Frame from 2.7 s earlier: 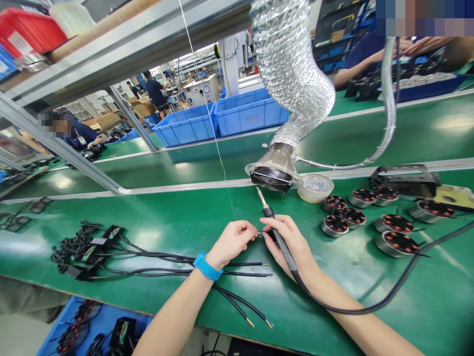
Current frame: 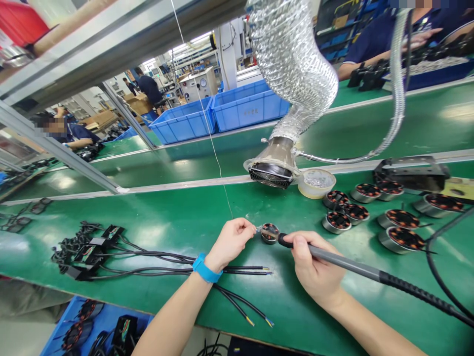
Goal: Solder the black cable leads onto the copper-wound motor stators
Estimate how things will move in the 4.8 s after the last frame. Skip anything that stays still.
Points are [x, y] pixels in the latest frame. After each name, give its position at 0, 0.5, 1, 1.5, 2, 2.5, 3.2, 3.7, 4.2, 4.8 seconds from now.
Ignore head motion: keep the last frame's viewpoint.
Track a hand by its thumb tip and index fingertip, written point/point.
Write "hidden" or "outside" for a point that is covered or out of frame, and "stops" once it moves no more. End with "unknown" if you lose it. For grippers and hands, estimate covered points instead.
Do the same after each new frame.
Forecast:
grey soldering iron: [326, 256] [312, 248] [280, 236] [283, 227] [286, 224] [285, 226] [283, 233] [277, 236] [282, 233] [288, 229]
copper-wound motor stator: [270, 233] [270, 233] [270, 232] [274, 226] [273, 223] [270, 223] [263, 228] hidden hidden [264, 223]
black cable with module: [158, 254] [158, 254] [158, 253] [166, 254] [175, 256] [172, 262] [233, 237] [247, 232] [215, 243] [169, 259]
left hand: [257, 227]/[255, 234] [257, 227]/[255, 233] [257, 227]/[256, 233] [256, 221]/[251, 230] [268, 214]/[262, 219] [275, 221]/[260, 228] [276, 232]/[263, 236] [274, 237]/[257, 238] unknown
right hand: [295, 237]/[287, 240] [287, 229]/[280, 226] [269, 237]/[262, 220] [272, 230]/[267, 218] [273, 230]/[272, 214] [272, 231]/[272, 213] [268, 244]/[271, 219] [270, 239]/[264, 222] [273, 239]/[268, 219] [280, 225]/[271, 215]

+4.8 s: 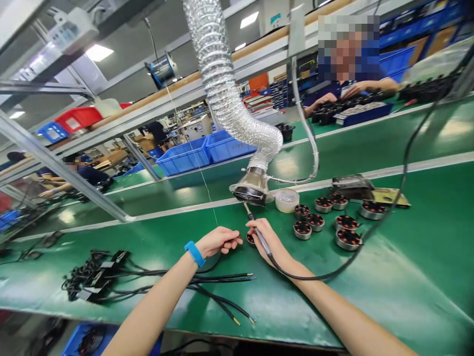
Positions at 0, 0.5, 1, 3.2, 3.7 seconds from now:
grey soldering iron: [260, 236] [263, 240] [295, 235] [264, 252] [268, 254]
copper-wound motor stator: [251, 238] [229, 208] stops
copper-wound motor stator: [302, 229] [302, 229] hidden [250, 247] [254, 252]
left hand: [243, 234]/[242, 245] [231, 213]/[228, 221] [221, 241]/[222, 224] [240, 238]/[238, 245] [249, 242]/[245, 249]
right hand: [255, 233]/[247, 226] [259, 238]/[250, 230] [301, 245]/[287, 235] [219, 246]/[222, 235] [255, 259]/[253, 252]

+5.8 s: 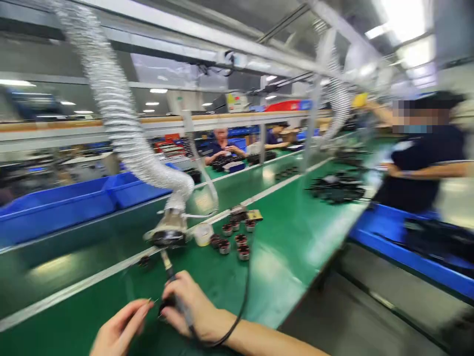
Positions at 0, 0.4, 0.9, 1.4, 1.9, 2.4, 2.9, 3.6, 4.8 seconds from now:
grey soldering iron: [180, 300] [170, 285] [173, 282] [171, 286] [170, 289] [167, 294] [164, 299] [165, 309] [191, 275]
left hand: [159, 306]/[160, 306] [145, 298]/[148, 299] [146, 299]/[151, 300] [144, 297]/[147, 304] [144, 297]/[145, 303] unknown
right hand: [169, 318]/[167, 298] [151, 293]/[152, 287] [154, 291]/[157, 282] [147, 297]/[157, 288] [148, 299]/[153, 291] [62, 323]/[60, 305] [147, 307]/[147, 302] [162, 312]/[152, 306] [173, 276]/[167, 285]

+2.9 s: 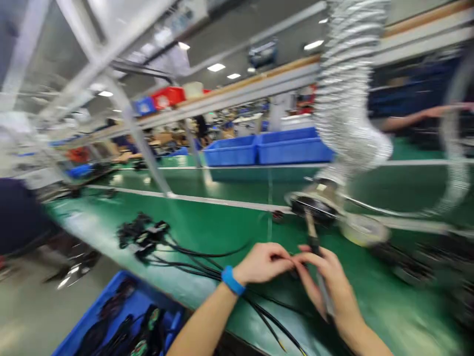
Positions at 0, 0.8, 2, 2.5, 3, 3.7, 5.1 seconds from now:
grey soldering iron: [318, 272] [312, 279] [362, 279] [366, 280] [361, 278] [314, 264] [362, 283]
black cable with module: [204, 264] hidden [214, 255] stops
left hand: [299, 265]/[296, 269] [308, 273]/[293, 278] [293, 254]/[291, 259] [293, 254]/[291, 259] [292, 254]/[291, 258] [295, 257]/[293, 262] [296, 259]/[291, 263]
right hand: [298, 263]/[298, 259] [307, 278]/[300, 265] [333, 259]/[317, 260] [340, 261]/[323, 259] [331, 258]/[318, 253] [303, 255]/[294, 238] [336, 262]/[323, 267]

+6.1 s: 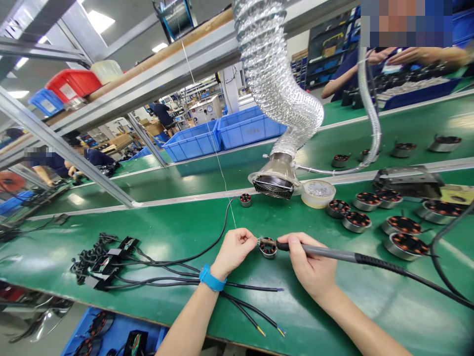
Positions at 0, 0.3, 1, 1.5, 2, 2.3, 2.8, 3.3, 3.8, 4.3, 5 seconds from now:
grey soldering iron: [315, 250] [319, 250] [294, 249] [272, 246] [275, 254] [276, 255] [285, 247] [292, 256] [300, 262] [318, 276] [324, 271]
right hand: [290, 236]/[280, 242] [292, 236]/[282, 240] [276, 235]/[269, 225] [268, 242]/[254, 227] [268, 249]/[255, 233] [268, 251]/[256, 234] [269, 244]/[265, 228] [274, 252]/[271, 230] [281, 249]/[276, 235] [291, 257]/[281, 258] [294, 253]/[285, 252]

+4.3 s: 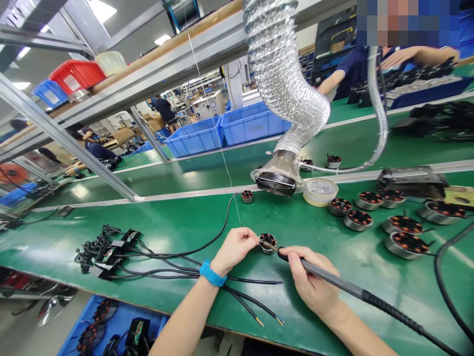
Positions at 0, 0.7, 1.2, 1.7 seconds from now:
grey soldering iron: [318, 271] [325, 267] [301, 260] [275, 248]
right hand: [292, 253]/[282, 254] [295, 249]/[286, 248] [281, 244]/[274, 235] [265, 245]/[258, 226]

